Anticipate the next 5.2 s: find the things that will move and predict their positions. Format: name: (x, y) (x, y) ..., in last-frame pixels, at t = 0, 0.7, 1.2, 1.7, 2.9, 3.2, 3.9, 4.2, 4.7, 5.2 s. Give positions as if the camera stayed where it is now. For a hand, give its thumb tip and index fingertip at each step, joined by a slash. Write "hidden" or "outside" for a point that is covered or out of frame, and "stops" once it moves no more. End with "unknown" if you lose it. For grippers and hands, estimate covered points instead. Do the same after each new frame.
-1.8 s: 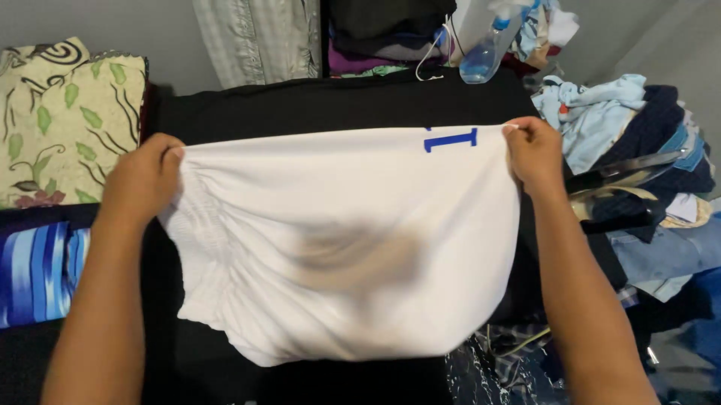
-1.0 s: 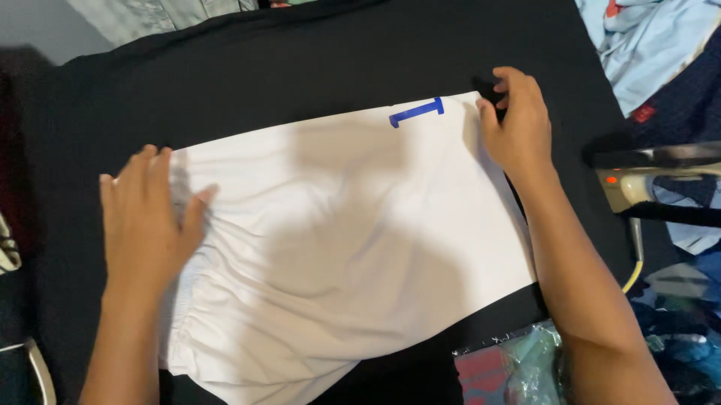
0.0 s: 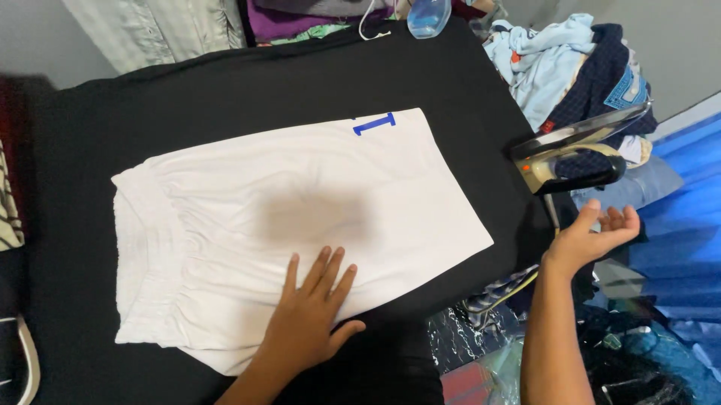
clothes iron with yellow cord: (577, 153) (484, 162) (443, 171) (434, 163) (448, 165) (445, 163) (418, 196) (378, 183) (373, 174) (373, 184)
left hand: (365, 326)/(351, 266) (374, 210)/(355, 166) (377, 174)/(359, 140) (370, 173)/(347, 138) (357, 162)/(332, 132) (355, 161)/(328, 131) (327, 150)/(318, 129) (305, 144)/(293, 125) (302, 143)/(277, 123) (300, 143)/(274, 124)
right hand: (596, 206)/(620, 207) (483, 136)/(502, 129) (433, 131)/(453, 130) (424, 127)/(443, 127) (438, 127)/(460, 128) (436, 127)/(457, 126) (401, 169)/(418, 160) (362, 150)/(383, 145) (358, 140)/(378, 136) (356, 147)/(377, 144)

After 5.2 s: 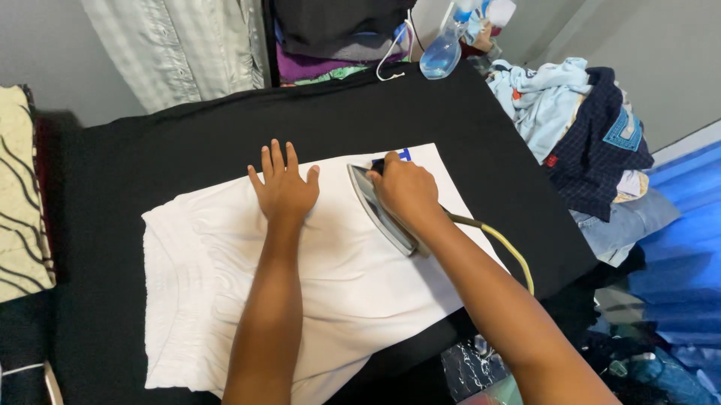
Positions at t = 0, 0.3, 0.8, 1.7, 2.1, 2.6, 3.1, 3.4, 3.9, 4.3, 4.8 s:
clothes iron with yellow cord: (389, 208) (414, 222) (437, 220) (455, 206) (445, 185) (468, 242) (460, 257) (454, 275) (441, 280) (407, 245) (360, 221)
left hand: (315, 165)/(288, 147) (318, 160)/(290, 135) (367, 190)/(355, 161) (390, 207)/(377, 169) (388, 206)/(372, 167) (390, 207)/(373, 169) (377, 244)/(354, 200) (345, 322)/(311, 270) (354, 352)/(326, 294) (297, 301)/(261, 255) (219, 235)/(183, 207)
right hand: (373, 172)/(391, 169) (401, 189)/(418, 187) (428, 188)/(445, 184) (448, 172)/(467, 164) (440, 151)/(457, 146) (454, 213)/(467, 207) (449, 255)/(466, 247) (443, 297)/(454, 278) (432, 289)/(448, 274) (390, 231)/(405, 219) (339, 206)/(355, 196)

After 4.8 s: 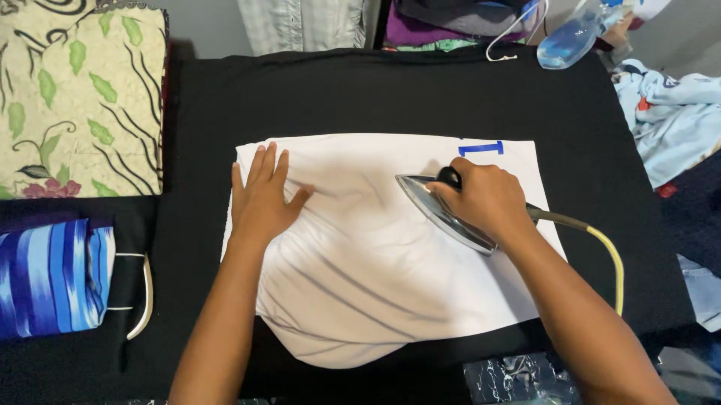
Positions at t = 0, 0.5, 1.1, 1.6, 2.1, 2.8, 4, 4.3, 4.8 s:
clothes iron with yellow cord: (453, 208) (409, 179) (389, 171) (383, 169) (379, 164) (368, 159) (503, 260) (521, 294) (570, 262)
left hand: (311, 188)/(285, 153) (304, 182)/(277, 150) (258, 163)/(238, 158) (297, 137)/(294, 135) (297, 141)/(295, 136) (294, 127)/(284, 131) (340, 156)/(331, 135) (444, 299)/(438, 240) (431, 305)/(418, 245)
right hand: (436, 188)/(454, 181) (391, 163)/(409, 150) (368, 151)/(385, 140) (357, 153)/(377, 141) (357, 150)/(377, 138) (348, 144)/(367, 132) (489, 245)/(504, 234) (510, 298)/(523, 283) (565, 231)/(588, 234)

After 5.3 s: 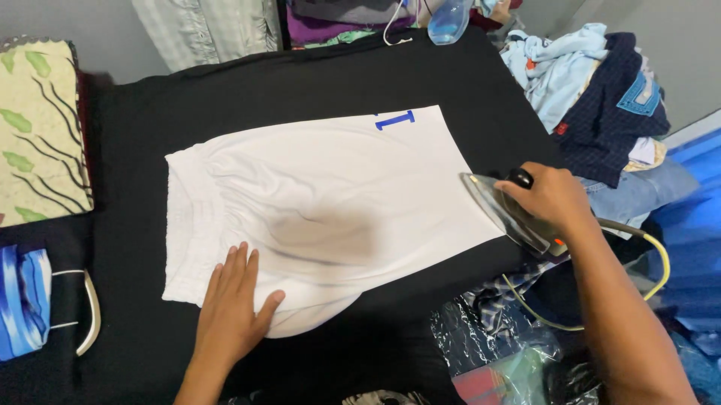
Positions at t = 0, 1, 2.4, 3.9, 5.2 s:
white shorts with blue number: (327, 219) (327, 219) (327, 219) (336, 196) (260, 236)
clothes iron with yellow cord: (516, 209) (456, 242) (584, 139) (535, 157) (535, 157)
left hand: (282, 292)/(256, 250) (371, 288)/(373, 267) (392, 274)/(385, 240) (351, 60)/(358, 52) (176, 191)/(150, 173)
right hand: (499, 183)/(522, 189) (442, 261)/(459, 250) (613, 153)/(613, 151) (467, 226)/(474, 228) (238, 332)/(233, 314)

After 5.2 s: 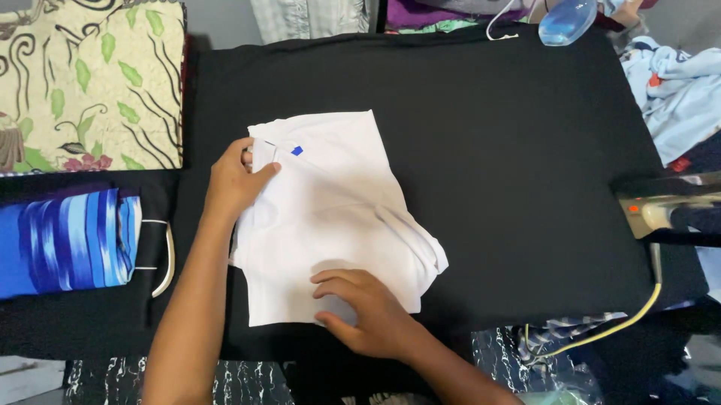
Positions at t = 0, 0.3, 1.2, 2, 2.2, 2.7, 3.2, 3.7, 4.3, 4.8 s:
white shorts with blue number: (332, 219) (334, 220) (336, 214) (336, 229) (340, 222) (334, 219) (335, 216) (348, 216) stops
left hand: (275, 166)/(255, 144) (254, 160)/(265, 152) (259, 151)/(249, 142) (258, 156)/(256, 149) (262, 151)/(247, 138) (281, 152)/(242, 130) (281, 138)/(265, 125) (269, 129)/(253, 119) (270, 141)/(249, 140) (284, 164)/(229, 132)
right hand: (318, 317)/(317, 299) (453, 265)/(447, 264) (382, 119)/(373, 105) (393, 114)/(390, 117) (404, 124)/(406, 112) (451, 261)/(434, 235) (455, 229)/(454, 231) (507, 197)/(508, 197) (472, 239)/(475, 207) (482, 216)/(498, 193)

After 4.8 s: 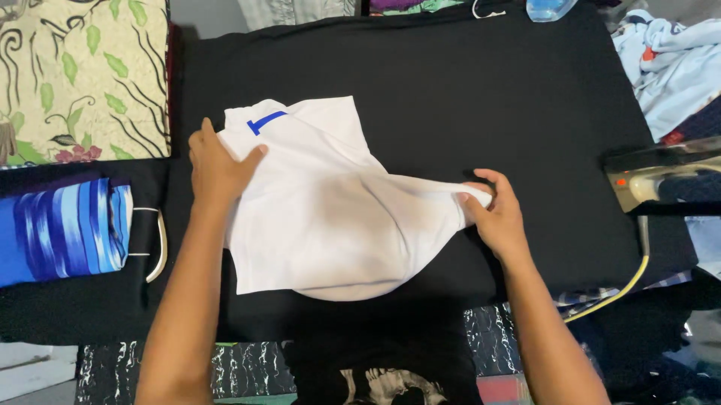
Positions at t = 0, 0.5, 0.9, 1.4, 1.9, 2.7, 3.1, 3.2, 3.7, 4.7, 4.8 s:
left hand: (265, 154)/(210, 124) (325, 290)/(321, 264) (311, 251)/(316, 246) (319, 269)/(320, 249) (284, 262)/(299, 247) (260, 221)/(273, 204) (283, 270)/(271, 236) (264, 261)/(266, 243) (286, 270)/(277, 235) (216, 204)/(224, 194) (215, 212)/(226, 201)
right hand: (464, 198)/(480, 176) (381, 309)/(374, 291) (389, 283)/(381, 278) (385, 293)/(382, 283) (398, 295)/(397, 287) (437, 266)/(440, 249) (410, 283)/(419, 245) (415, 279)/(422, 245) (420, 275)/(427, 242) (421, 274)/(420, 247) (430, 276)/(427, 254)

